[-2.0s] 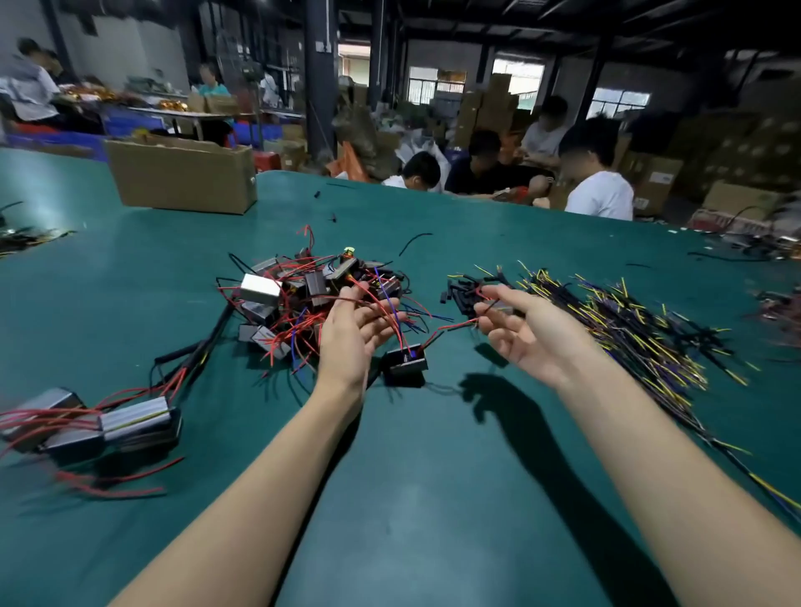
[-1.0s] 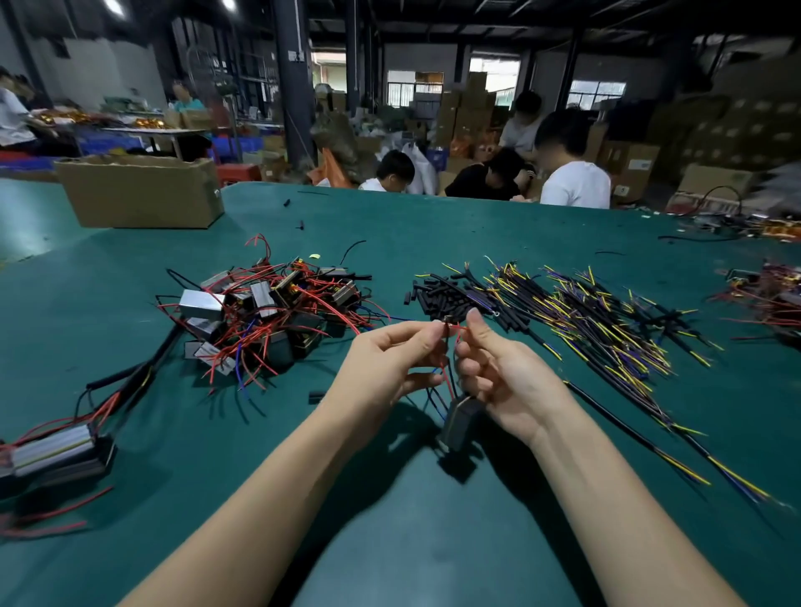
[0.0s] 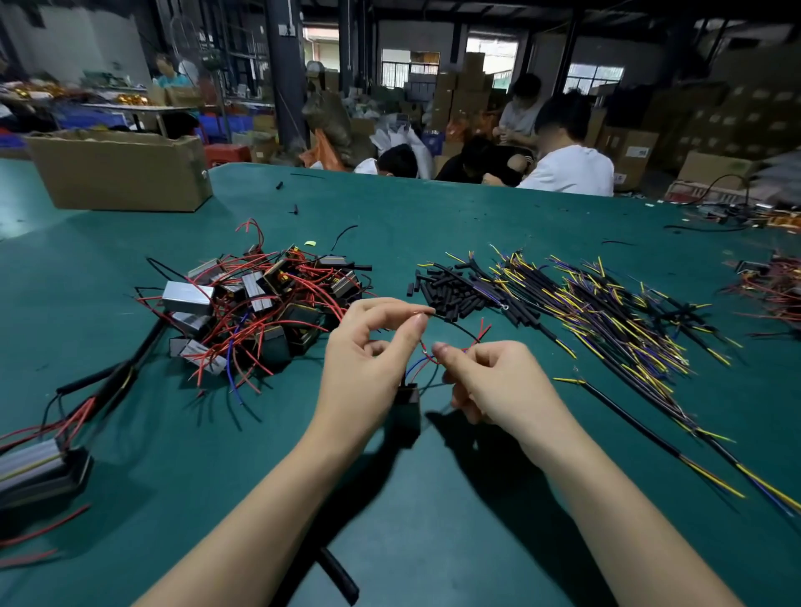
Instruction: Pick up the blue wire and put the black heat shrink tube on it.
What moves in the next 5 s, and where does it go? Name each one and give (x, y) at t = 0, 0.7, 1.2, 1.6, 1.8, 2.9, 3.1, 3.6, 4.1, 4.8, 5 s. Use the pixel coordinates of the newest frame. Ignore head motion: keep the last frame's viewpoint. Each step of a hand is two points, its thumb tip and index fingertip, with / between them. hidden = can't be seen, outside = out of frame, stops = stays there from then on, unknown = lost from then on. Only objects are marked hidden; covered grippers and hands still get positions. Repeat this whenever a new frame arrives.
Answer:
small black module with red, black and blue wires: (405, 407) (405, 370) (407, 393) (399, 399) (409, 401) (420, 396) (422, 395) (420, 400) (421, 402) (414, 396) (412, 399)
left hand: (420, 318)/(432, 312) (440, 327)/(451, 326) (380, 293)/(395, 292) (395, 305)/(413, 306) (412, 318)/(430, 311) (433, 343)/(438, 343) (430, 340)/(435, 348) (427, 346)/(431, 355) (429, 351)/(430, 363) (396, 313)/(401, 325) (389, 310)/(395, 322)
right hand: (432, 339)/(446, 382) (450, 334)/(448, 294) (455, 315)/(449, 321) (457, 325)/(454, 347) (455, 336)/(461, 355) (446, 343)/(440, 334) (443, 343)/(442, 341) (441, 355)/(441, 366) (444, 354)/(447, 367) (477, 295)/(468, 298) (454, 299)/(443, 295)

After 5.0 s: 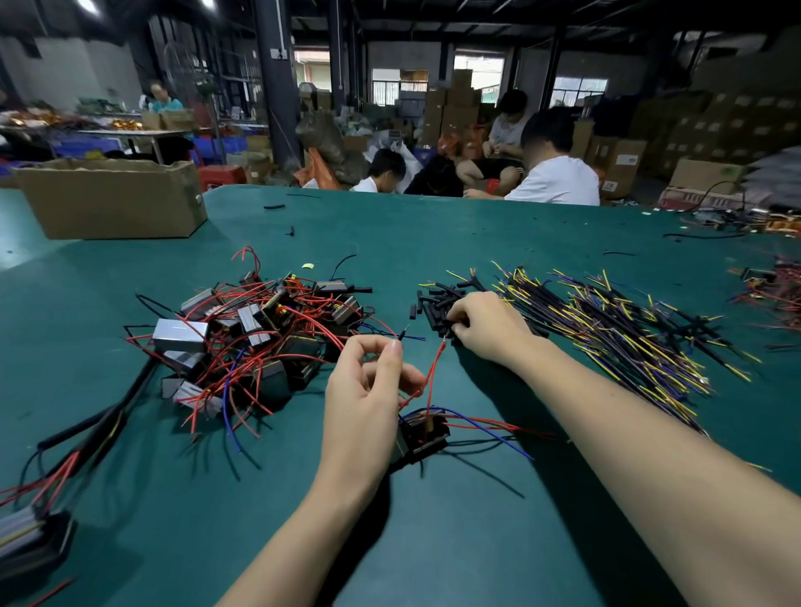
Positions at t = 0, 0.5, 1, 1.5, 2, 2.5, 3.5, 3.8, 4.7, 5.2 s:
small black module with red, black and blue wires: (423, 437) (434, 434) (435, 433) (438, 436) (437, 434) (436, 434) (447, 445) (447, 440) (436, 440) (421, 424)
short black heat shrink tube: hidden (480, 307) (467, 329) (476, 327) (472, 329) (471, 328) (437, 385) (450, 375) (412, 362) (393, 353)
left hand: (394, 341)/(402, 354) (431, 349)/(433, 359) (437, 352)/(436, 364) (437, 356)/(437, 367) (436, 354)/(436, 365) (442, 357)/(440, 366) (476, 388)/(437, 392) (457, 385)/(438, 405) (434, 363)/(433, 380) (408, 343)/(401, 360)
right hand: (459, 320)/(448, 316) (489, 291)/(489, 295) (477, 313)/(482, 317) (487, 309)/(492, 315) (484, 312)/(488, 318) (484, 311)/(488, 319) (445, 381)/(444, 383) (463, 352)/(457, 366) (499, 298)/(490, 312) (457, 333)/(460, 324)

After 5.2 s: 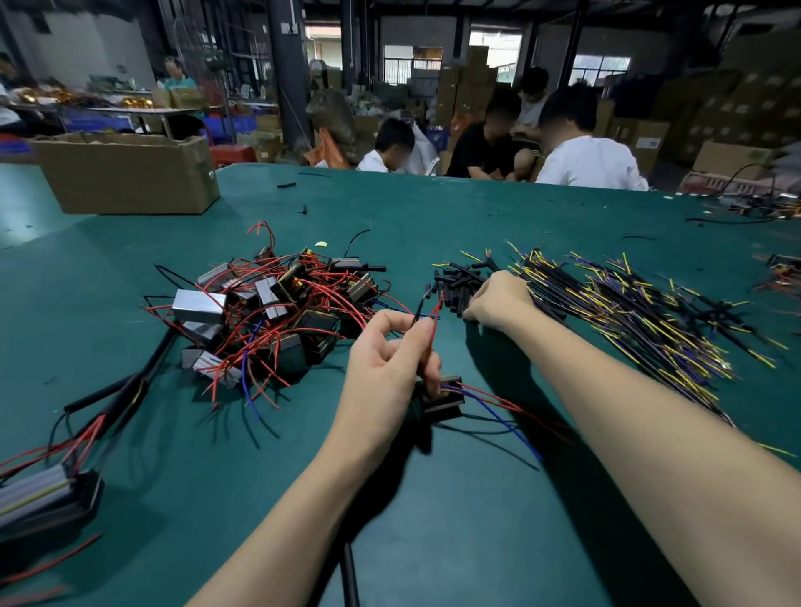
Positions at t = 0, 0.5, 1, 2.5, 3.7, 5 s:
short black heat shrink tube: (412, 328) (406, 337) (402, 344) (415, 353) (422, 353) (414, 351)
short black heat shrink tube: hidden hidden (501, 293) (463, 341) hidden hidden
left hand: (427, 318)/(420, 335) (435, 323)/(435, 336) (437, 329)/(437, 340) (458, 347)/(454, 353) (460, 350)/(462, 360) (452, 348)/(457, 355)
right hand: (472, 314)/(475, 304) (484, 310)/(502, 312) (502, 280)/(498, 286) (469, 332)/(472, 328) (477, 336)/(485, 343) (610, 273)/(604, 275)

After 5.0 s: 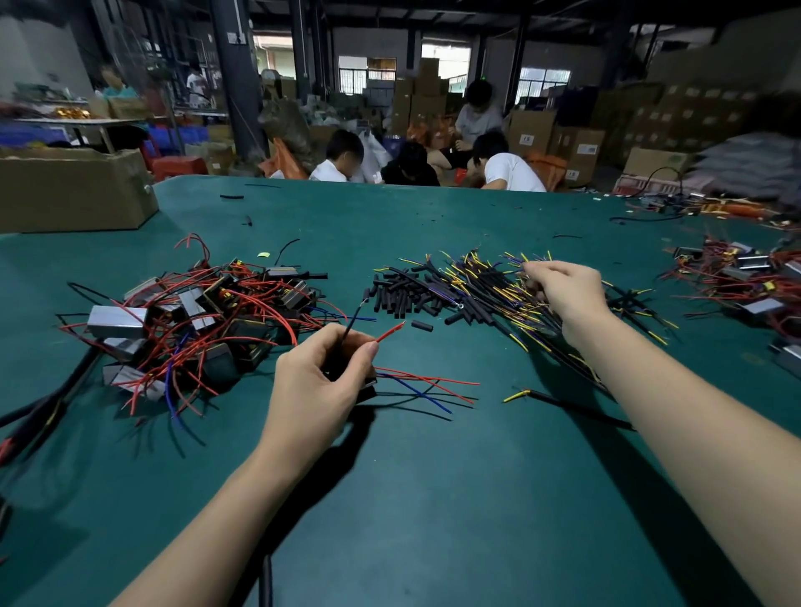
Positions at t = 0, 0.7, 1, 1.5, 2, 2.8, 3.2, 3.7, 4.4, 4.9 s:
small black module with red, black and blue wires: (365, 387) (365, 387) (365, 386) (362, 385) (362, 386) (351, 385) (352, 386) (370, 402) stops
short black heat shrink tube: (337, 350) (336, 350) (336, 351) (337, 350) (336, 349) (320, 335) (325, 332) (345, 359) stops
black-sleeved cable with yellow and blue wires: (536, 285) (516, 292) (495, 269) (473, 260) (431, 380) (436, 341) (458, 382) (461, 403) (452, 391) (449, 388)
left hand: (374, 346)/(376, 351) (373, 344)/(374, 351) (368, 341)/(376, 339) (368, 340)/(376, 337) (371, 333)/(377, 339) (344, 321)/(351, 347) (343, 323)/(360, 343) (402, 346)/(400, 345) (392, 352)/(384, 366) (392, 346)/(393, 356)
right hand: (524, 269)/(520, 271) (506, 249)/(498, 239) (483, 223)/(478, 216) (504, 229)/(510, 220) (441, 325)/(427, 314) (481, 314)/(489, 314) (469, 315)/(468, 321) (411, 356)/(387, 340) (413, 349)/(410, 337) (419, 345)/(419, 329)

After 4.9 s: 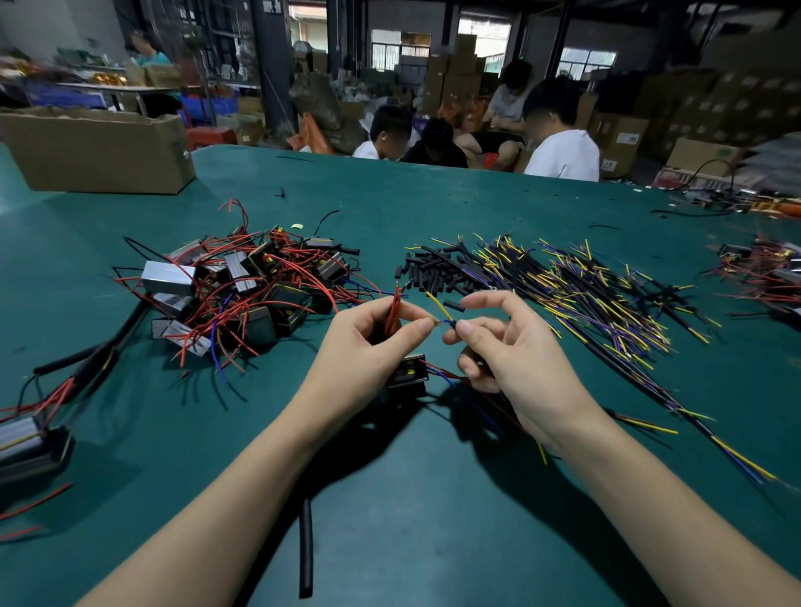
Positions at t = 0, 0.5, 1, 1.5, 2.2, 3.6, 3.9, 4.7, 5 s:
black-sleeved cable with yellow and blue wires: (484, 365) (474, 367) (450, 335) (605, 290) hidden hidden hidden hidden hidden
black-sleeved cable with blue, purple and yellow wires: hidden hidden hidden hidden (549, 293) (451, 336) (442, 348) (523, 309) (535, 318)
left hand: (431, 319)/(431, 329) (414, 318)/(434, 314) (399, 294)/(400, 311) (415, 298)/(421, 311) (414, 302)/(427, 315) (414, 296)/(420, 308) (426, 306)/(423, 314) (435, 318)/(430, 337) (430, 316)/(422, 337)
right hand: (457, 320)/(458, 305) (449, 327)/(444, 321) (461, 347)/(456, 346) (608, 285)/(595, 277) (563, 285)/(561, 285) (457, 386)/(462, 383) (449, 401)/(464, 393) (472, 331)/(470, 328) (497, 314)/(491, 321)

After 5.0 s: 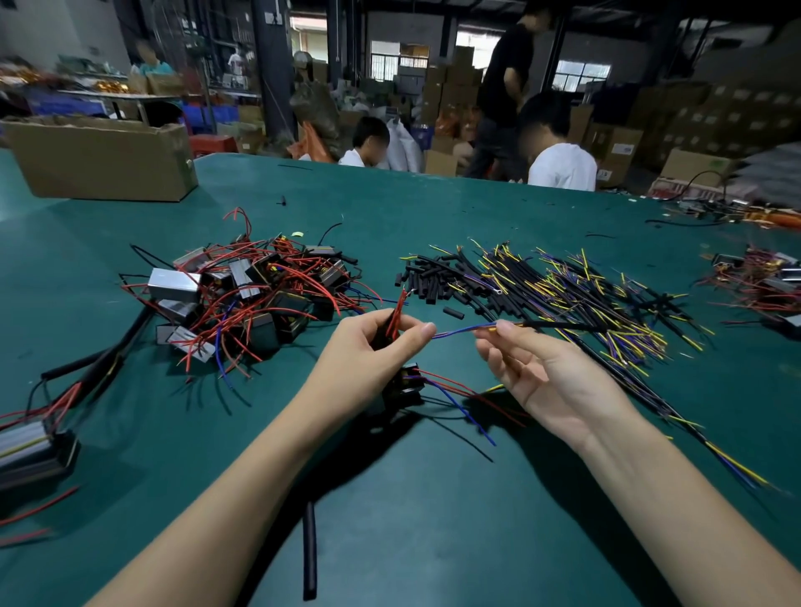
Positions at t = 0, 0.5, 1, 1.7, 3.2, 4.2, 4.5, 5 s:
small black module with red, black and blue wires: (403, 387) (411, 385) (412, 384) (411, 387) (405, 385) (408, 391) (413, 394) (414, 401)
black-sleeved cable with blue, purple and yellow wires: (532, 325) (530, 358) (536, 375) (537, 369) (530, 374) stops
left hand: (430, 324)/(423, 344) (437, 332)/(435, 353) (440, 330)/(440, 337) (409, 304)/(418, 314) (426, 301)/(436, 306) (445, 335)/(444, 335) (455, 337)/(457, 347) (453, 341)/(450, 341)
right hand: (495, 321)/(489, 328) (436, 338)/(433, 341) (449, 331)/(446, 339) (460, 324)/(460, 332) (461, 324)/(454, 331) (455, 333)/(455, 342) stops

